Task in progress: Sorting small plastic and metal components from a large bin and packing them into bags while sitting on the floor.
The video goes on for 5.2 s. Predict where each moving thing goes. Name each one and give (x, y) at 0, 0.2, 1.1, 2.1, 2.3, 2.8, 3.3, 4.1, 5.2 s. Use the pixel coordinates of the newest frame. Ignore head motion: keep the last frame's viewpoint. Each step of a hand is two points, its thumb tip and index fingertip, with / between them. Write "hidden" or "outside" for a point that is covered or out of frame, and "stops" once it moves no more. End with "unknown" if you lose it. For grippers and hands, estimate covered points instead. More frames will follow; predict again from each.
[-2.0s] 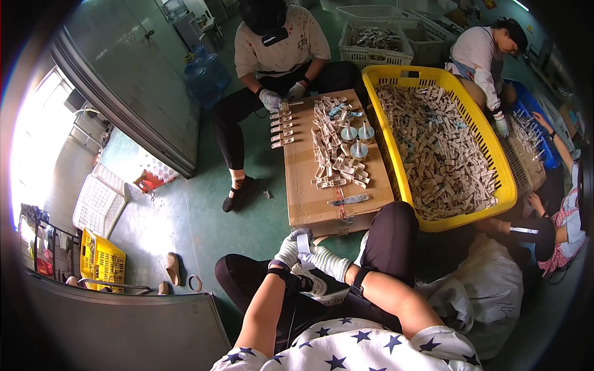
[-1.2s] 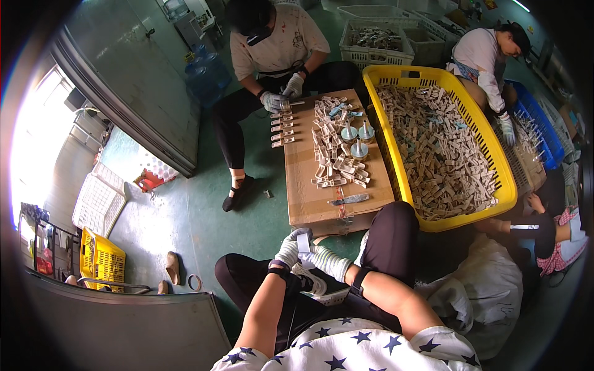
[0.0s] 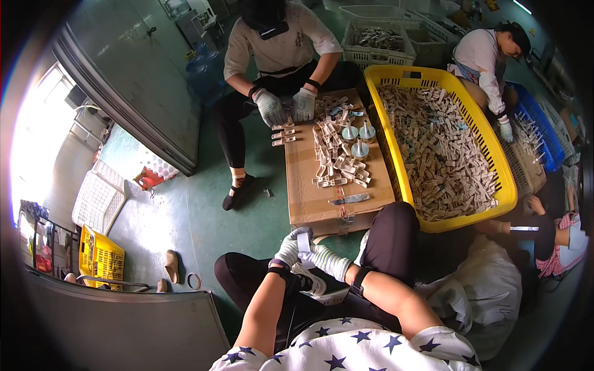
roll of white tape: (303, 244) (303, 244) (303, 244) (309, 248) (308, 248) (314, 250) (307, 242) (311, 245) (311, 246)
left hand: (306, 235)/(307, 229) (307, 237)/(307, 229) (309, 238)/(308, 228) (307, 231)/(310, 228) (307, 228)/(310, 227) (318, 239)/(319, 232) (310, 232)/(309, 222) (314, 233)/(313, 226) (314, 233)/(313, 226)
right hand: (301, 254)/(298, 254) (301, 254)/(298, 255) (302, 254)/(298, 253) (341, 210)/(341, 204) (355, 199)/(353, 194) (353, 205)/(353, 197) (351, 206)/(351, 201) stops

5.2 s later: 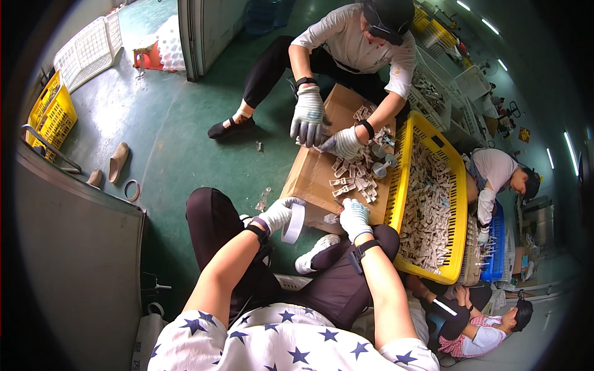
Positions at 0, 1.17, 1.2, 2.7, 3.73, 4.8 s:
roll of white tape: (293, 224) (291, 242) (289, 241) (350, 142) (358, 139) (310, 182)
left hand: (303, 214)/(304, 206) (298, 229)/(302, 223) (298, 230)/(301, 225) (356, 121)/(352, 99) (308, 91)/(317, 87) (319, 106)/(301, 96)
right hand: (343, 209)/(346, 205) (311, 204)/(310, 202) (312, 204)/(311, 203) (369, 144)/(353, 138) (360, 147)/(349, 133) (308, 187)/(295, 184)

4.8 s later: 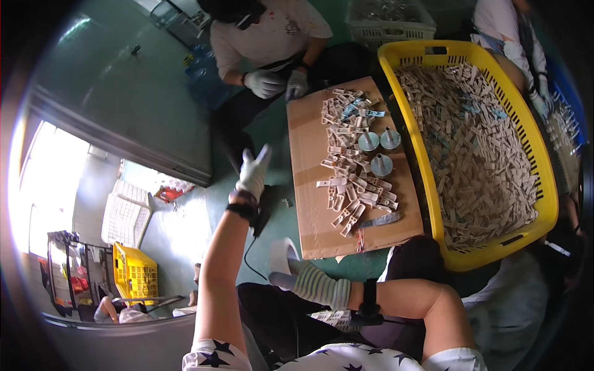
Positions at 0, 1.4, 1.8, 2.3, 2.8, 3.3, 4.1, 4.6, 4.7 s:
roll of white tape: (283, 260) (314, 294) (319, 289) (315, 285) (316, 280) (315, 280) (318, 272) stops
left hand: (267, 151)/(253, 151) (314, 281)/(321, 263) (318, 278)/(324, 265) (319, 276)/(320, 256) (321, 268)/(322, 253) (318, 261)/(319, 257) (314, 255)/(316, 253) stops
right hand: (274, 276)/(276, 266) (311, 279)/(306, 286) (310, 279)/(305, 281) (304, 293)/(300, 287) (305, 283)/(305, 281) (308, 284)/(307, 282) (331, 283)/(328, 284) stops

